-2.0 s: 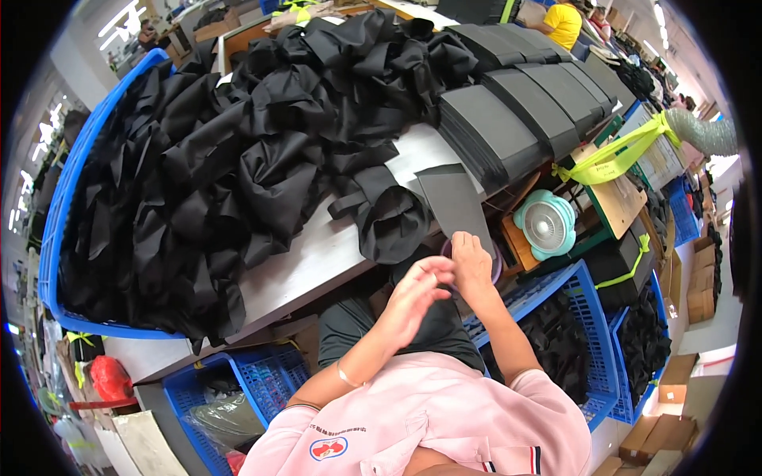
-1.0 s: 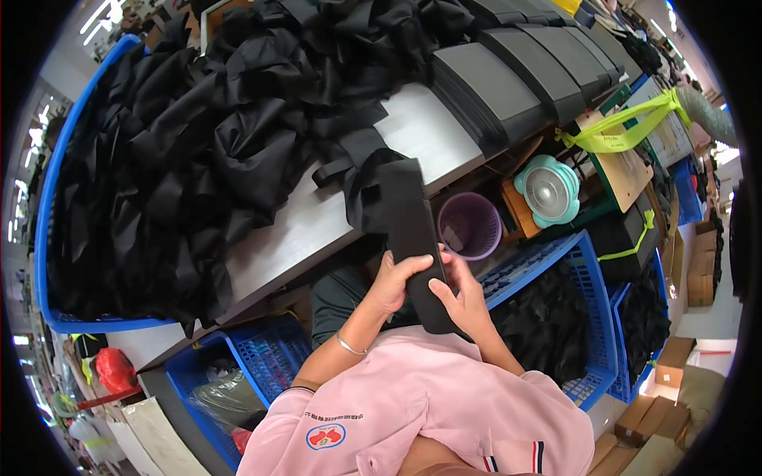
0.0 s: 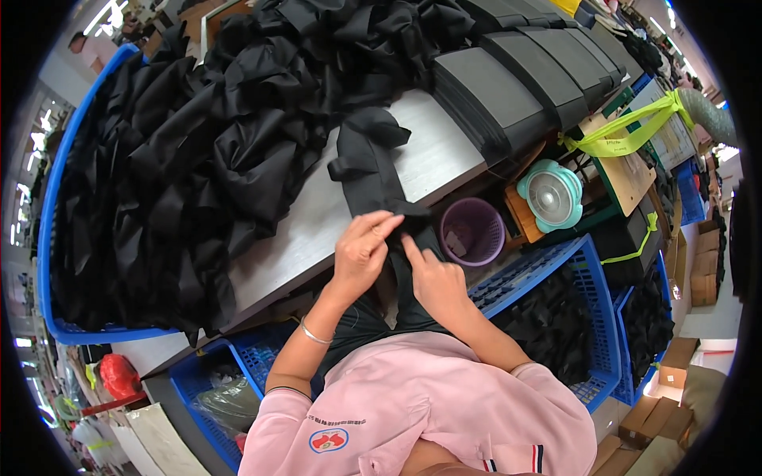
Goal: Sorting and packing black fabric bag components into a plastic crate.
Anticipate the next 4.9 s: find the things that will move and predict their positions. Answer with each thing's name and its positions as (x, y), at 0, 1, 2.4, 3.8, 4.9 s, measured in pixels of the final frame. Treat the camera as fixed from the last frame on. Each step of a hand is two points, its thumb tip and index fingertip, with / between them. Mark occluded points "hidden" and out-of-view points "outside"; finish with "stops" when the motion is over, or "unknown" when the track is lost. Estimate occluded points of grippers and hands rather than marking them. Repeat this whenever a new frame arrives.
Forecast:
black fabric bag sleeve: (376, 178) (420, 187) (403, 182) (388, 249) (541, 377)
left hand: (380, 241)/(398, 217) (402, 254)/(408, 215) (381, 253)/(389, 244) (362, 261)/(361, 247) (418, 292)/(421, 289)
right hand: (421, 268)/(408, 239) (445, 205)/(429, 193) (402, 226)/(400, 217) (423, 289)/(419, 278) (559, 387)/(561, 392)

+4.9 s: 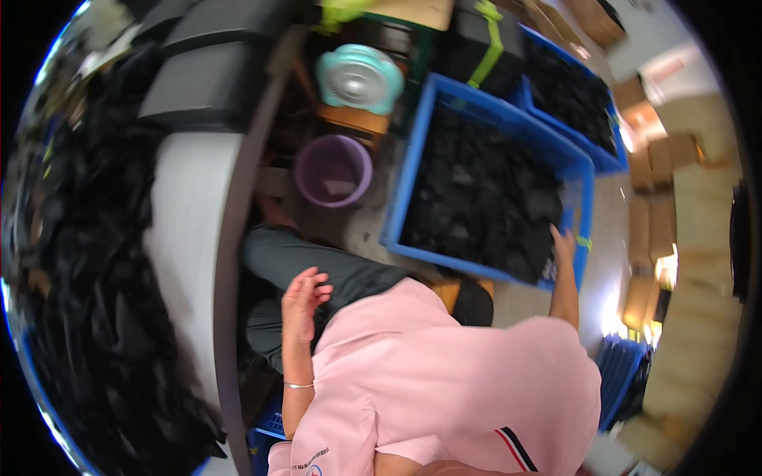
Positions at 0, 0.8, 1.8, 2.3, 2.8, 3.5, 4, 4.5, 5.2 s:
black fabric bag sleeve: hidden hidden (200, 216) (226, 236) (232, 268) (241, 285) (311, 281) (235, 326) (252, 304)
left hand: (308, 279)/(315, 270) (318, 270)/(329, 259) (233, 246)/(226, 236) (284, 275)/(275, 268) (169, 275)/(179, 268) (205, 288)/(207, 281) (280, 291)/(281, 283) (190, 283)/(191, 254) (233, 283)/(229, 260)
right hand: (552, 225)/(560, 226) (176, 204)/(175, 198) (259, 234)/(248, 229) (220, 231)/(213, 224) (243, 299)/(243, 295) (254, 252)/(243, 245) (249, 298)/(249, 298) (275, 304)/(276, 306) (220, 239)/(217, 249)

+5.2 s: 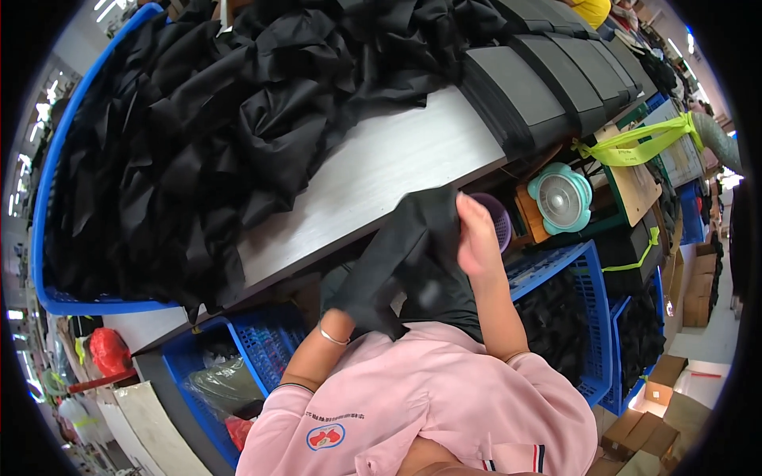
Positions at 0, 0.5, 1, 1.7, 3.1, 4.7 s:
black fabric bag sleeve: (399, 259) (391, 256) (381, 235) (409, 155) (394, 150) (399, 151)
left hand: (391, 226)/(396, 206) (407, 253)/(409, 231) (377, 247)/(378, 227) (365, 175)/(363, 162) (392, 186)/(391, 172) (416, 383)/(422, 367)
right hand: (459, 203)/(442, 203) (436, 239)/(451, 209) (450, 250)/(459, 246) (405, 191)/(411, 177) (418, 173)/(423, 166) (510, 132)/(516, 128)

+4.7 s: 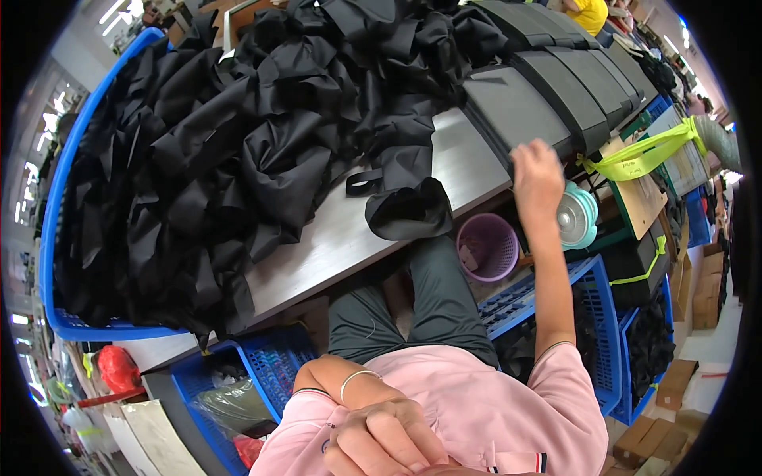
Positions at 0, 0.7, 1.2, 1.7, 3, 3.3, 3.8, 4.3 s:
black fabric bag sleeve: (405, 184) (405, 184) (405, 184) (405, 184) (460, 219) (457, 217) (457, 221) (456, 208)
dark gray insert sheet: (516, 115) (462, 296) (440, 284) (433, 276) hidden hidden hidden hidden
left hand: (420, 415)/(427, 401) (444, 278)/(478, 275) (456, 291)/(460, 269) (374, 220)/(368, 207) (423, 300)/(417, 259) (427, 276)/(423, 234) (425, 290)/(432, 251) (417, 277)/(411, 244)
right hand: (516, 156)/(522, 152) (463, 329)/(460, 316) (461, 322)/(466, 290) (448, 304)/(458, 273) (459, 234)/(457, 217) (464, 233)/(456, 219) (467, 230)/(457, 221) (442, 227)/(447, 212)

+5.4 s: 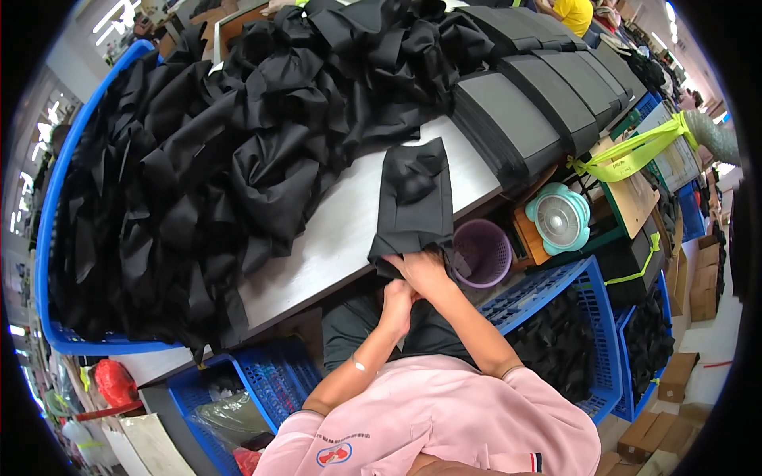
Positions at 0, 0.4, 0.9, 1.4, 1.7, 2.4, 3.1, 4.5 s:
black fabric bag sleeve: (414, 205) (426, 217) (402, 274) (416, 299) (416, 304) (580, 327) hidden hidden
black fabric bag sleeve: hidden hidden hidden hidden hidden hidden (410, 123) (450, 286)
left hand: (415, 279)/(423, 280) (402, 304)/(395, 303) (388, 278)/(383, 259) (390, 294)/(392, 283) (389, 287)/(404, 280) (429, 301)/(433, 296) (407, 300)/(413, 290) (398, 239)/(394, 241)
right hand: (397, 259)/(396, 246) (399, 278)/(405, 268) (455, 294)/(449, 282) (437, 283)/(429, 273) (442, 293)/(450, 275) (613, 323)/(620, 334) (399, 166)/(397, 156) (451, 312)/(450, 278)

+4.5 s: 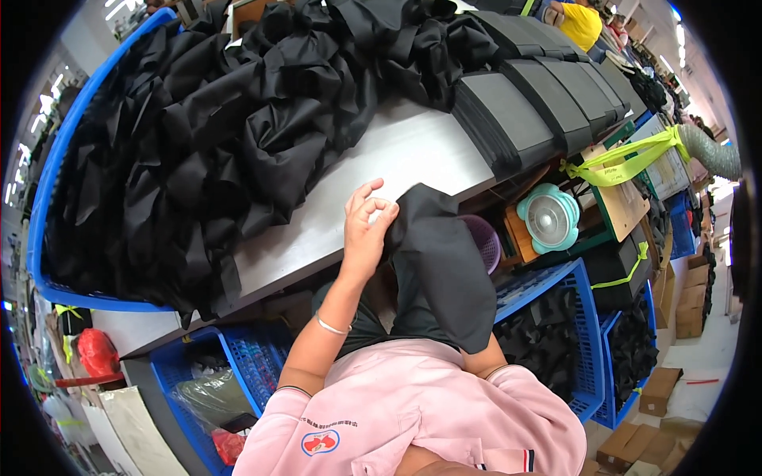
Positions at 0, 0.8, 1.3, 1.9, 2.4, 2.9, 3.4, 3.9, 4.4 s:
black fabric bag sleeve: (443, 262) (424, 219) (397, 262) (396, 291) (428, 298) (321, 301) (336, 316) (350, 322) (325, 334)
left hand: (396, 212)/(392, 213) (387, 199)/(395, 196) (376, 216)/(370, 216) (366, 223)/(374, 226) (446, 290)/(461, 293) (340, 220)/(320, 200) (333, 250)/(318, 215) (344, 267)/(368, 272) (391, 342)/(401, 354)
right hand: (442, 288)/(443, 257) (404, 216)/(399, 205) (409, 258)/(443, 216) (425, 252)/(405, 243) (375, 268)/(381, 279) (390, 278)/(385, 276) (379, 277)/(371, 259) (415, 267)/(413, 262) (389, 303)/(389, 303)

